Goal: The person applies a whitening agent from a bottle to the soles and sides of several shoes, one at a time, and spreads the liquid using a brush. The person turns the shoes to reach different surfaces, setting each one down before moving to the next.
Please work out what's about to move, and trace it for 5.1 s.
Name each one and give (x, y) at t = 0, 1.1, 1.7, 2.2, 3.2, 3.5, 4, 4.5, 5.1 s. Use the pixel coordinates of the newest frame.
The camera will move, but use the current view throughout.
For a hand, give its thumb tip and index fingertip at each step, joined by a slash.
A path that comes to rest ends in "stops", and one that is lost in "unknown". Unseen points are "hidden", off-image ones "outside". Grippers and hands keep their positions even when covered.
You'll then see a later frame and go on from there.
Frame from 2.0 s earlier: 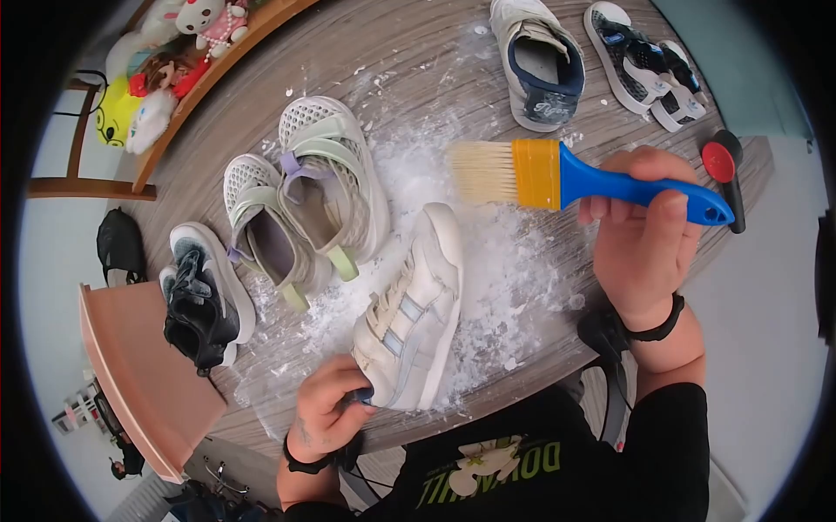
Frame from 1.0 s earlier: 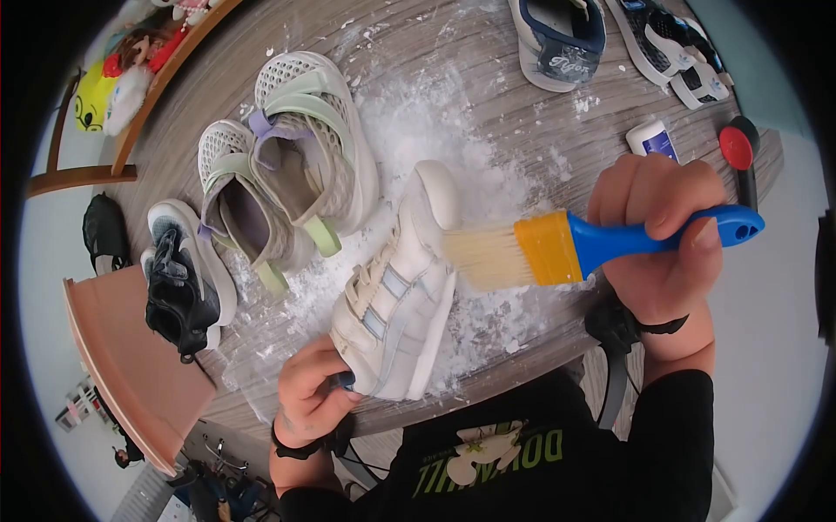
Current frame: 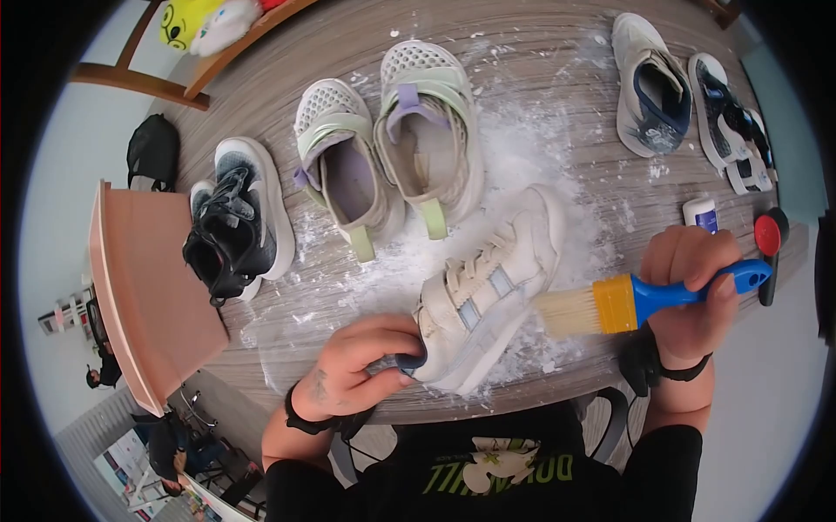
blue-handled paintbrush: (649, 299) (673, 265) (670, 267) (693, 243) hidden hidden hidden hidden hidden
white sneaker with blue stripes: (490, 294) (493, 294) (491, 296) (496, 292) hidden hidden hidden hidden (125, 88)
left hand: (410, 378)/(416, 353) (411, 378)/(417, 355) (412, 382)/(419, 355) (428, 387)/(433, 370) (350, 289)/(281, 230) (324, 258)/(261, 204) (319, 270)/(233, 219) (270, 281)/(188, 237) (140, 238)/(167, 169)
right hand: (726, 289)/(686, 284) (746, 325)/(720, 282) (738, 337)/(710, 290) (722, 295)/(725, 256) unknown

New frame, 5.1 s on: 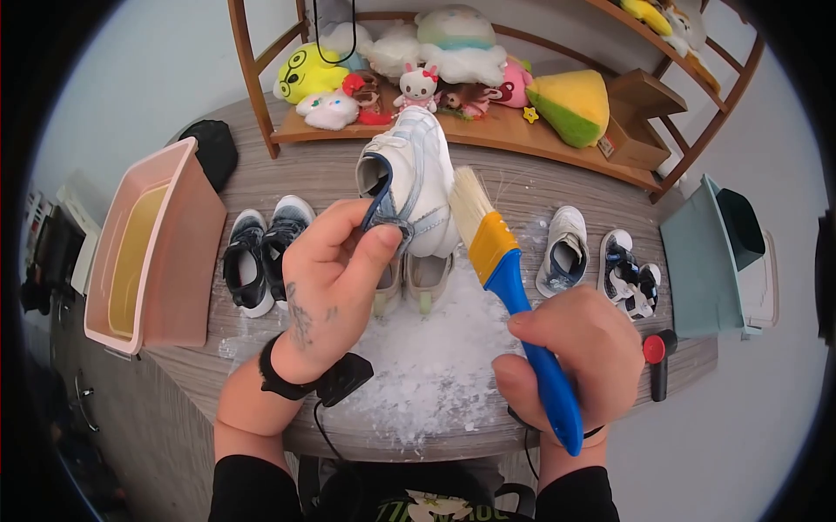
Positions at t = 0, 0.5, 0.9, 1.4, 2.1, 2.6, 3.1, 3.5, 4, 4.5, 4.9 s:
blue-handled paintbrush: (513, 298) (443, 306) (431, 299) (433, 302) (458, 266) (525, 216) (714, 237) (512, 281) (479, 383) (565, 285) (583, 282)
white sneaker with blue stripes: (411, 183) (378, 181) (386, 190) (363, 177) (312, 160) (298, 158) (414, 252) (529, 269) (513, 257) (519, 243) (519, 243)
left hand: (391, 230)/(394, 216) (330, 189)/(359, 192) (304, 181)/(363, 166) (272, 175)/(321, 158) (213, 182)/(241, 156) (195, 195)/(212, 170) (395, 343)/(373, 286) (507, 340)/(520, 324) (516, 307)/(522, 287) (568, 306)/(589, 282) (570, 293)/(570, 278)
right hand: (486, 348)/(515, 322) (449, 373)/(436, 353) (451, 366)/(425, 344) (457, 360)/(434, 342) (471, 314)/(470, 296) (528, 225)/(532, 209) (723, 292)/(718, 240) (536, 341)/(559, 324) (529, 346)/(542, 337) (558, 374)/(579, 351) (572, 383)/(594, 344)

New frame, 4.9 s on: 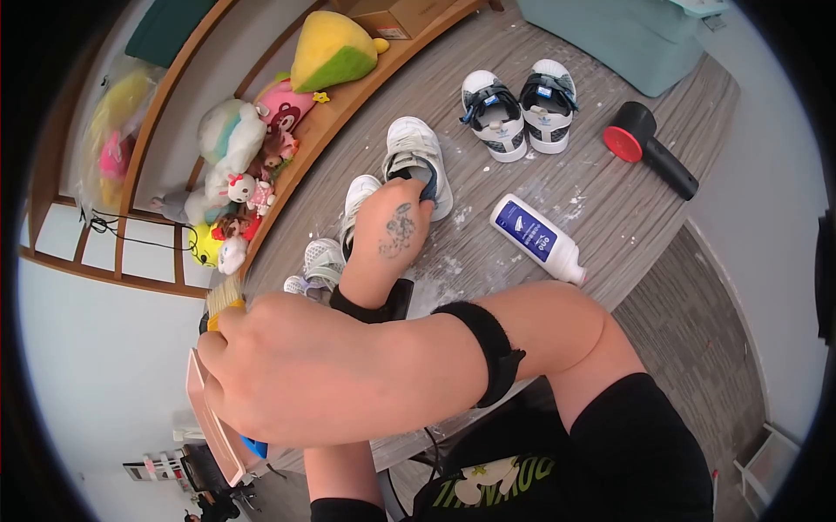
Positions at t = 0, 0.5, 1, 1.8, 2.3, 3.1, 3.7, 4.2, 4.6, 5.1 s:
blue-handled paintbrush: (230, 320) (219, 332) (244, 317) (417, 259) stops
white sneaker with blue stripes: (417, 166) (407, 209) (410, 389) (401, 363) (392, 355) (387, 362) stops
white whitening agent bottle with blue label: (536, 238) (536, 238) (536, 238) (536, 238) (536, 238) (463, 236) (374, 268) (369, 289) (371, 295) (363, 297)
left hand: (428, 208)/(420, 194) (397, 286)/(386, 263) (399, 436)/(395, 423) (391, 429)/(384, 418) (385, 418)/(375, 407) (380, 425)/(370, 412) stops
right hand: (269, 389)/(243, 361) (270, 397)/(255, 379) (266, 366)/(246, 356) (421, 286)/(403, 274) (431, 281)/(406, 268) (440, 262)/(456, 223) (360, 284)/(373, 244) (353, 309)/(367, 261) (354, 315)/(367, 264) (350, 317)/(360, 274)

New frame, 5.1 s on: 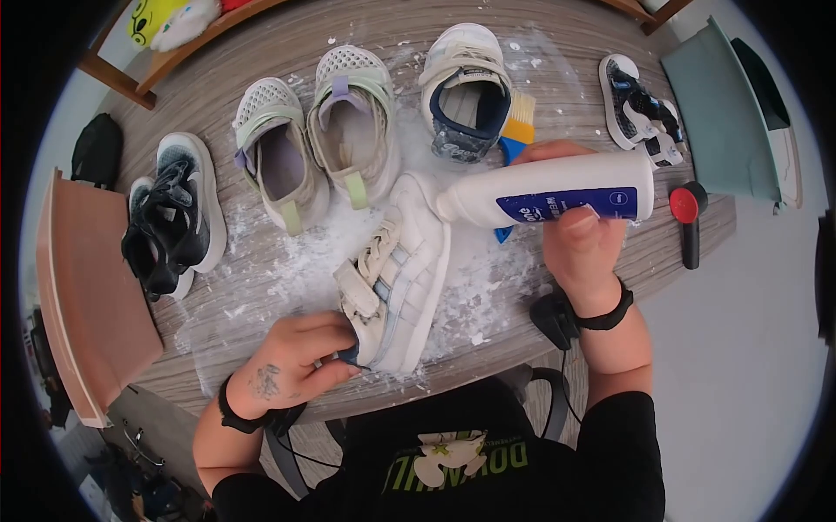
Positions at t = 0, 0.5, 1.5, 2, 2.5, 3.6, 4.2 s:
white whitening agent bottle with blue label: (549, 191) (552, 204) (567, 238) (553, 257) (554, 259) (543, 294) (529, 322)
right hand: (577, 224)/(533, 148) (531, 244)/(527, 159) (515, 266)/(522, 181) (501, 280)/(501, 219) (498, 281)/(506, 217) (487, 324)/(494, 251) (482, 357)/(489, 280)

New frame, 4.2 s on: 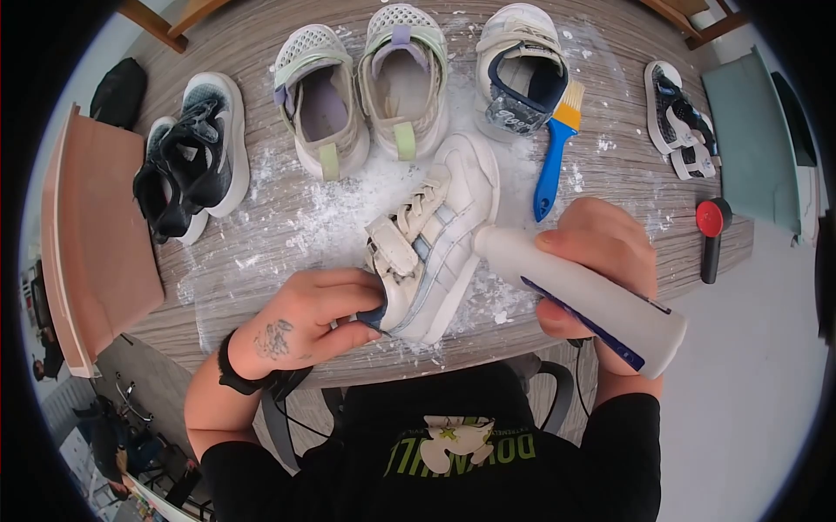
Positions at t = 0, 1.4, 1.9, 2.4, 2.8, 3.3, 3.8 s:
white whitening agent bottle with blue label: (581, 296) (565, 328) (539, 352) (527, 373) (531, 367) (568, 352) (543, 357)
right hand: (529, 328)/(543, 248) (512, 353)/(523, 289) (501, 380)/(505, 315) (503, 357)/(474, 339) (495, 368)/(483, 333) (523, 395)/(526, 321) (492, 383)/(498, 319)

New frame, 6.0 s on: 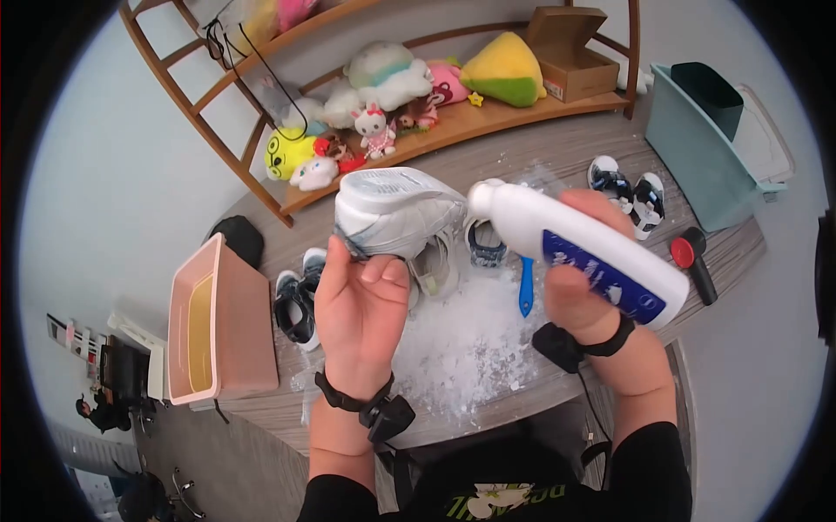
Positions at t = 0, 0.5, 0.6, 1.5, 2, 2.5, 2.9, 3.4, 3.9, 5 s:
blue-handled paintbrush: (526, 277) (526, 277) (526, 277) (526, 277) (526, 277) (526, 277) (528, 265) (554, 283) (570, 304) (494, 453)
white sneaker with blue stripes: (396, 213) (389, 213) (380, 217) (382, 236) (368, 251) (419, 292) (485, 354) (479, 360) (471, 359) (471, 359)
white whitening agent bottle with blue label: (581, 251) (513, 259) (513, 256) (603, 275) (604, 268) stops
left hand: (328, 240)/(348, 218) (316, 243)/(338, 213) (308, 246)/(329, 215) (300, 263)/(330, 238) (285, 278)/(326, 249) (349, 329)/(384, 284) (453, 403)/(445, 387) (437, 417)/(442, 400) (426, 412)/(432, 394) (425, 410)/(431, 394)
right hand: (541, 296)/(559, 195) (467, 263)/(482, 210) (468, 261)/(482, 208) (590, 270)/(602, 284) (598, 259)/(611, 266) (560, 305)/(547, 285) (549, 310)/(533, 291) (557, 318)/(550, 309) (588, 307)/(585, 296) (503, 476)/(507, 467)

